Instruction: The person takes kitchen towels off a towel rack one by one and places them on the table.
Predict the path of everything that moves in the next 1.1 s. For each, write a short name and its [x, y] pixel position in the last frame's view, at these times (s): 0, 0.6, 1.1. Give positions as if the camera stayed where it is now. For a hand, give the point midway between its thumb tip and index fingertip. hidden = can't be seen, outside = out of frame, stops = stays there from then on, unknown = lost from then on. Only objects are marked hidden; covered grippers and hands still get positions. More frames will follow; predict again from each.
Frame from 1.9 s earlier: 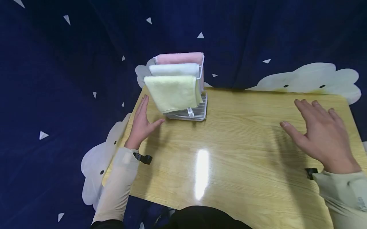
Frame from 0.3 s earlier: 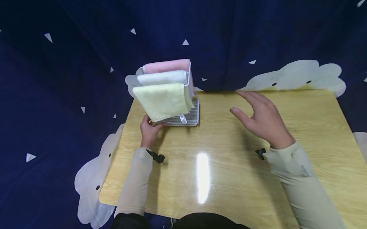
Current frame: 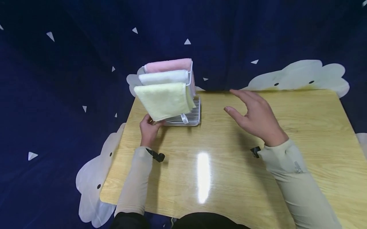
right hand: [229, 99] [207, 95] [195, 93]

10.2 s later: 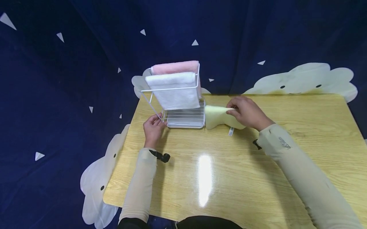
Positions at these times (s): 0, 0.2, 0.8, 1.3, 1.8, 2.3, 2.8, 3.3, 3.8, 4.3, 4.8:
yellow towel: [224, 117] [224, 119] [221, 127] [223, 131] [224, 133] [224, 136] [225, 137] stops
right hand: [229, 111] [229, 115] [228, 131] [227, 142] [226, 148] [225, 154] [225, 156] [224, 157] [224, 156] [220, 144] [216, 131]

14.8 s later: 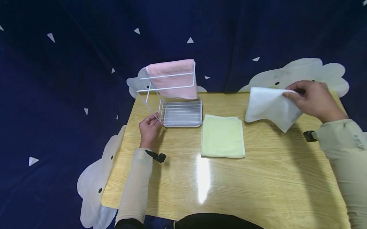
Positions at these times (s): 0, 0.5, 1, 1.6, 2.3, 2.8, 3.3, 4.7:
white towel: [274, 107] [269, 107] [268, 109] [268, 114] [269, 120] [269, 124] [266, 126] [265, 132]
right hand: [286, 91] [279, 94] [278, 96] [278, 101] [279, 111] [279, 120] [278, 128] [277, 144]

